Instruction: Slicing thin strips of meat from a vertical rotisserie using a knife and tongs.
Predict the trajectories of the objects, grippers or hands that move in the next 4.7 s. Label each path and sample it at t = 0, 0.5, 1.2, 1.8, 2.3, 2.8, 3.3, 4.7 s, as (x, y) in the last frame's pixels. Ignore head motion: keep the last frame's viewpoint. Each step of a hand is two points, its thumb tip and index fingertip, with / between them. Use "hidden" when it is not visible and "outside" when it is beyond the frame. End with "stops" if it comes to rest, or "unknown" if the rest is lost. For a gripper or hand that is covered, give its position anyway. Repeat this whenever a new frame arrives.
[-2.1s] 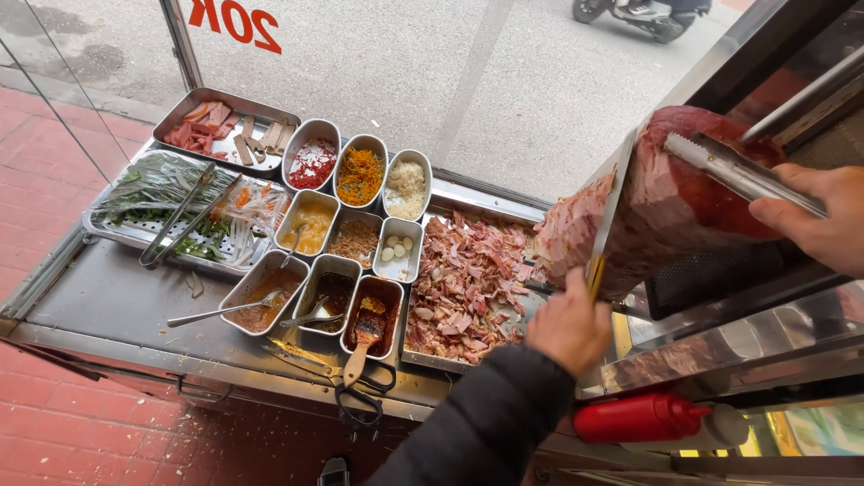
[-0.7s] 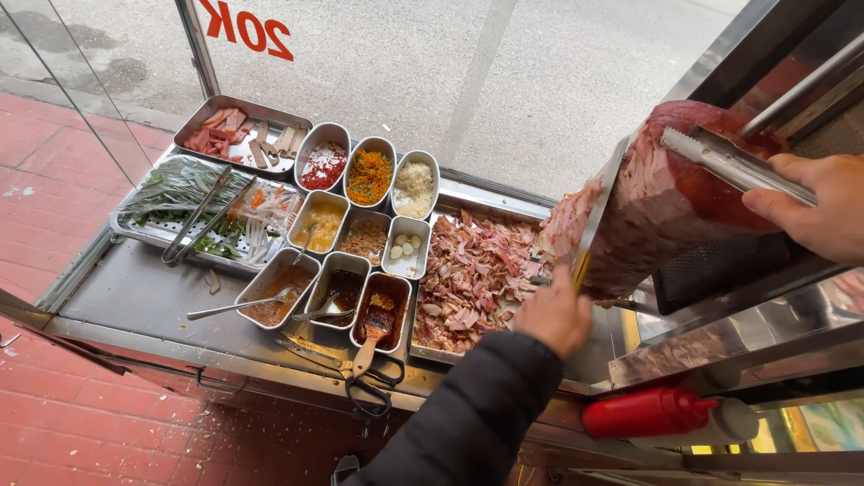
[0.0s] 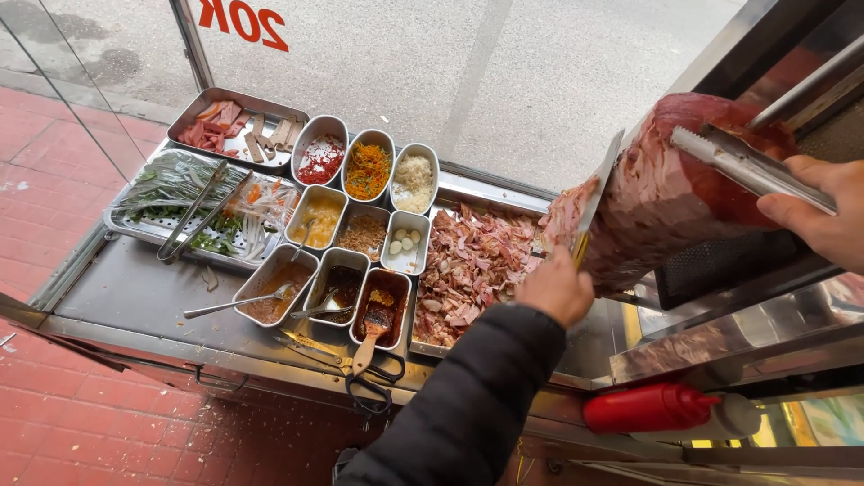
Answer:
long knife with yellow handle: (591, 208) (583, 215) (571, 232) (569, 224) (561, 246) (553, 244) (554, 229) (619, 205)
steel serving tongs: (749, 166) (746, 167) (751, 174) (746, 171) (746, 174) (747, 177) (748, 180) (782, 151)
left hand: (577, 280)/(564, 273) (566, 287)/(554, 269) (559, 295)/(548, 289) (553, 290)/(541, 279) (545, 310)/(533, 297) (539, 305)/(528, 294) (547, 280)/(526, 262) (604, 283)/(591, 278)
right hand: (766, 195)/(782, 170) (760, 198)/(786, 159) (764, 205)/(773, 195) (763, 204)/(778, 184) (758, 205)/(773, 199) (759, 208)/(775, 201) (758, 214)/(776, 208) (797, 183)/(805, 165)

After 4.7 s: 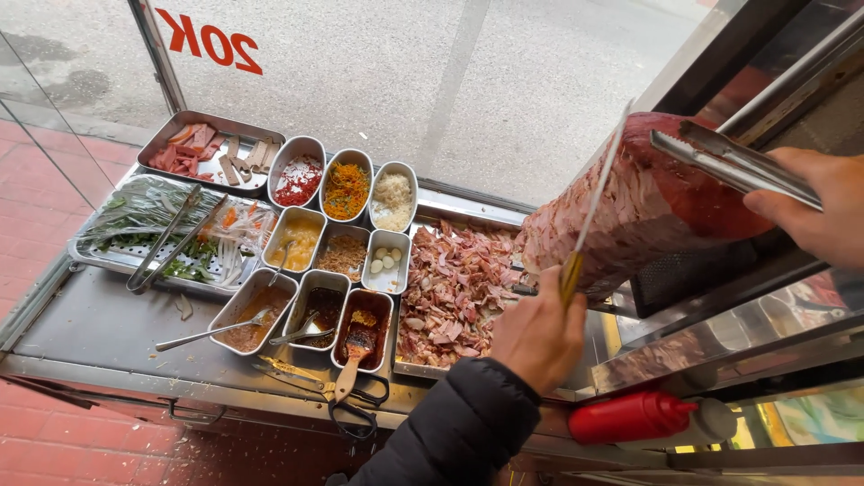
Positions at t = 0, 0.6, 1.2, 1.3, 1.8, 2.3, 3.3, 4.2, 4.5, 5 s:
long knife with yellow handle: (589, 219) (637, 190) (632, 197) (631, 195) (631, 195) (631, 195) (629, 200) (616, 170) (613, 162) (615, 153)
steel serving tongs: (736, 163) (742, 158) (745, 150) (743, 148) (743, 147) (740, 147) (735, 146) (722, 145) (715, 144) (712, 145)
left hand: (578, 294)/(566, 290) (626, 283)/(605, 265) (627, 289)/(595, 254) (627, 289)/(597, 257) (625, 291)/(596, 257) (622, 292)/(592, 255) (620, 296)/(589, 258) (601, 263)/(592, 253) (605, 248)/(591, 225) (606, 244)/(587, 226)
right hand: (751, 193)/(756, 176) (731, 158)/(743, 141) (724, 151)/(725, 142) (727, 148)/(727, 142) (724, 147)/(724, 156) (716, 143)/(722, 157) (710, 142)/(718, 164) (708, 146)/(710, 148) (703, 147)/(705, 150) (698, 151)/(702, 158)

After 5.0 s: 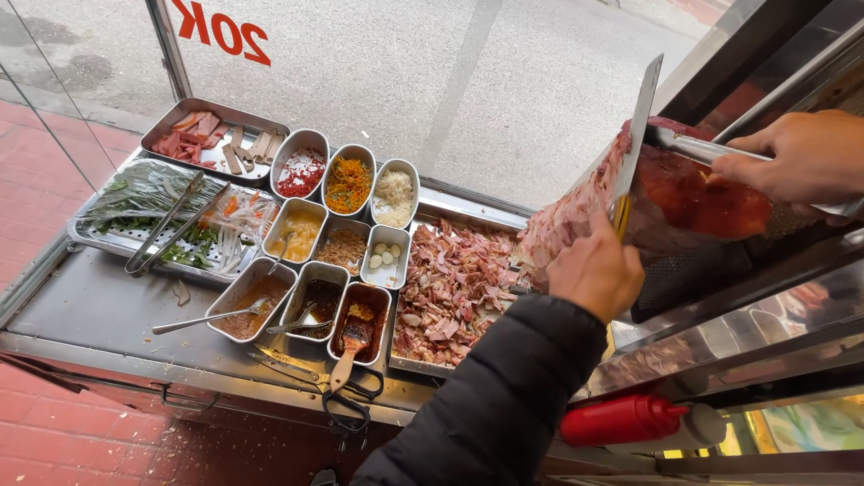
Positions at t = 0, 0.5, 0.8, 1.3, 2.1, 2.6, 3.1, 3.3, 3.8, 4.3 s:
long knife with yellow handle: (630, 162) (630, 162) (610, 210) (612, 211) (611, 197) (605, 218) (599, 229) (604, 201) stops
steel serving tongs: (725, 158) (723, 159) (713, 157) (715, 165) (713, 167) stops
left hand: (618, 251)/(599, 232) (614, 249)/(602, 240) (597, 291)/(579, 261) (606, 302)/(588, 271) (609, 280)/(588, 254) (596, 301)/(573, 262) (591, 314)/(567, 275) (600, 281)/(584, 262) (601, 283)/(582, 269) (589, 280)/(578, 269)
right hand: (711, 163)/(714, 170) (703, 164)/(721, 149) (700, 162)/(716, 149) (702, 176)/(723, 152) (705, 178)/(728, 154) (704, 178)/(727, 155) (706, 182)/(731, 157) stops

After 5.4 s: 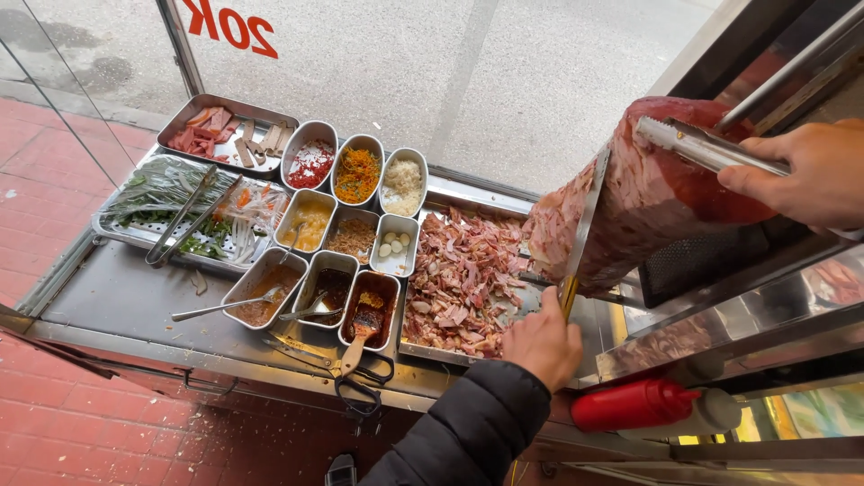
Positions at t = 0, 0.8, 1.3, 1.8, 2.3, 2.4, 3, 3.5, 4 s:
long knife with yellow handle: (582, 240) (572, 232) (587, 221) (584, 211) (585, 206) (573, 227) (563, 238) (561, 231) (554, 252)
steel serving tongs: (718, 154) (722, 158) (718, 159) (715, 159) (716, 162) (712, 160) (709, 165) (708, 169) (712, 182)
left hand: (570, 319)/(554, 288) (564, 304)/(547, 277) (576, 295)/(564, 279) (571, 282)/(559, 275) (569, 279)/(551, 258) (557, 302)/(542, 282) (550, 311)/(536, 298) (552, 296)/(536, 263) (547, 319)/(528, 298)
right hand: (718, 174)/(753, 144) (722, 181)/(755, 148) (723, 180)/(753, 151) (719, 183)/(749, 148) (718, 186)/(750, 150) (717, 185)/(749, 149) (711, 186)/(744, 149) (711, 191)/(741, 155) (713, 206)/(744, 163)

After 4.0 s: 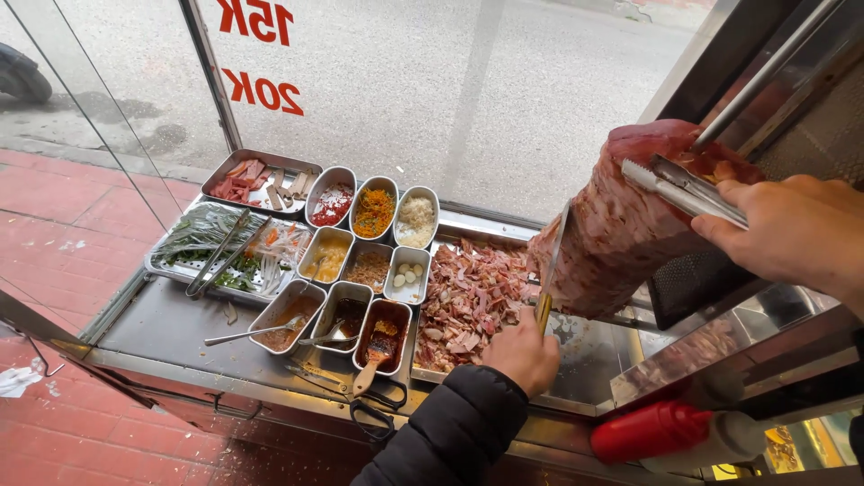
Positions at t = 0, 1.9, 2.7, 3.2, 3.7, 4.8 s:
long knife with yellow handle: (552, 270) (423, 421) (444, 391) (417, 438) (423, 354) (438, 290)
steel serving tongs: (693, 196) (512, 330) (552, 391) (527, 382) (533, 371) (554, 328)
left hand: (547, 334)/(531, 316) outside/(407, 432) (430, 427)/(434, 454) (393, 478)/outside (406, 411)/(395, 403) (426, 343)/(423, 337)
right hand: (693, 217)/(724, 177) (517, 357)/(521, 329) (558, 414)/(560, 392) (533, 403)/(536, 400) (540, 393)/(544, 384) (550, 357)/(570, 349)

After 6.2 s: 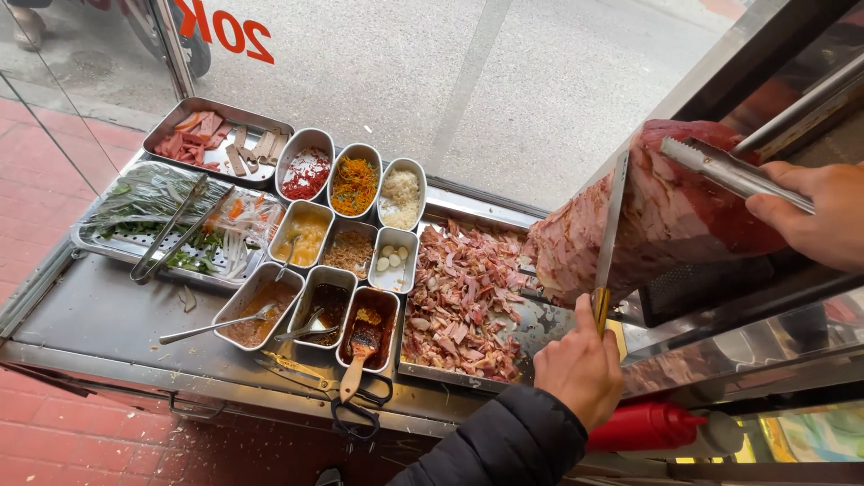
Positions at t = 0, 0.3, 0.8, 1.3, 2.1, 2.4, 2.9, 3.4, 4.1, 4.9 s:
long knife with yellow handle: (607, 250) (613, 212) (590, 253) (597, 238) (591, 243) (577, 253) (603, 253) (595, 250) (595, 230) (608, 219)
steel serving tongs: (737, 175) (734, 174) (727, 177) (723, 184) (721, 187) (717, 192) (722, 196) (722, 197) (726, 197) (725, 185)
left hand: (611, 328)/(581, 292) (608, 292)/(589, 267) (579, 328)/(561, 291) (591, 314)/(574, 286) (584, 319)/(569, 292) (570, 321)/(556, 299) (596, 333)/(570, 288) (587, 322)/(574, 299) (592, 314)/(571, 274) (606, 299)/(584, 271)
right hand: (752, 198)/(756, 175) (748, 197)/(750, 177) (738, 201)/(753, 169) (736, 209)/(751, 175) (731, 214)/(754, 174) (729, 217)/(756, 176) (735, 227)/(756, 186) (735, 226)/(752, 184) (738, 228)/(749, 191) (733, 210)/(758, 172)

